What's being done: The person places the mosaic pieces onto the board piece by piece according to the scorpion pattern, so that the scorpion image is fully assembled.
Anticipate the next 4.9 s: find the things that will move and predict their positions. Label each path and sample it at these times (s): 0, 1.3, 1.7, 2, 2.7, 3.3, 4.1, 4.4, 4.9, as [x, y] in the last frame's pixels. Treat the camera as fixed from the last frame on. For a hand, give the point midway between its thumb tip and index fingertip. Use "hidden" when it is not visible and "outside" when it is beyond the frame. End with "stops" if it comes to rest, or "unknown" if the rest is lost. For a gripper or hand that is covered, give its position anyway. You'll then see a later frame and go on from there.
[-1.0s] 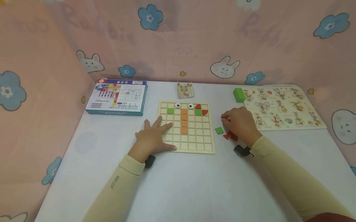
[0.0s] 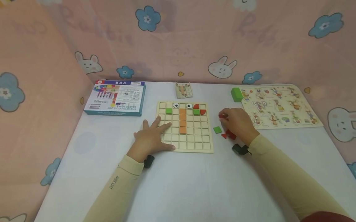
red quarter-circle tile: [222, 116] [197, 108] [167, 109] [160, 110] stops
red quarter-circle tile: [233, 111] [233, 111] [233, 111] [233, 111] [233, 111] [234, 110] [232, 111] [212, 104] [170, 105]
right hand: [224, 118] [202, 112] [172, 112] [167, 112] [173, 111] [233, 112] [237, 115] [217, 107] [177, 107]

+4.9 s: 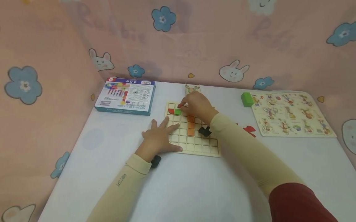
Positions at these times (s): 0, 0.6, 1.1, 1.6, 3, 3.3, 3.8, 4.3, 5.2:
red triangle tile: [236, 126] [236, 126] [236, 126] [236, 126] [236, 125] [236, 126] [197, 142] stops
right hand: [185, 109] [183, 109] [184, 106] [184, 109] [240, 127] [239, 128] [201, 144] [204, 145] [219, 142]

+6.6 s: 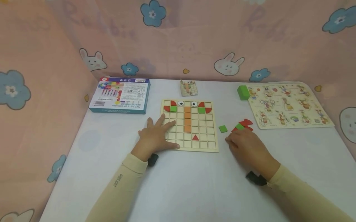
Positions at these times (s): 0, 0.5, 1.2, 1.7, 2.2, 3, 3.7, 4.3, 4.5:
red triangle tile: [228, 140] [197, 143] stops
green square tile: [223, 129] [223, 129] [223, 129] [223, 129] [222, 129] [208, 119] [194, 116] stops
right hand: [232, 142] [201, 147] [199, 146] [203, 142] [229, 133] [214, 123] [200, 120] [221, 116] [246, 121]

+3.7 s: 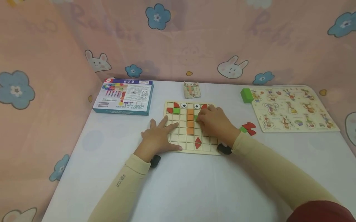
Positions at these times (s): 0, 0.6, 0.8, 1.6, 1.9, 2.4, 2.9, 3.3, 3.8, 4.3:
red quarter-circle tile: [251, 125] [252, 124] [252, 123] [246, 117] [245, 116] [202, 112] [197, 112] stops
right hand: [203, 122] [224, 118] [250, 124] [249, 121] [249, 121] [207, 114] [202, 116] [204, 116] [231, 117] [250, 126]

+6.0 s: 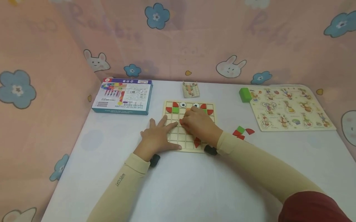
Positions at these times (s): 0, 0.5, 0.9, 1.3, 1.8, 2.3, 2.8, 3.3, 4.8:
red quarter-circle tile: [250, 131] [250, 131] [250, 131] [249, 131] [249, 132] [248, 131] [230, 127] [198, 124] [196, 124]
right hand: [188, 124] [188, 126] [190, 125] [236, 122] [253, 136] [252, 136] [233, 130] [202, 125] [204, 128]

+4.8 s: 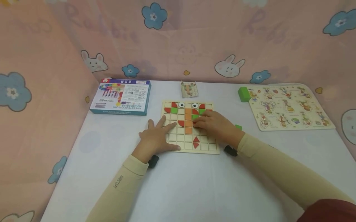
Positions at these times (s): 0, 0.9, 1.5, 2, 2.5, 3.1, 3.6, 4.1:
green square tile: [238, 128] [238, 128] [238, 128] [238, 128] [239, 128] [188, 115] [181, 117] [181, 116]
right hand: [203, 128] [203, 128] [200, 128] [233, 118] [245, 132] [195, 119] [188, 120] [213, 102]

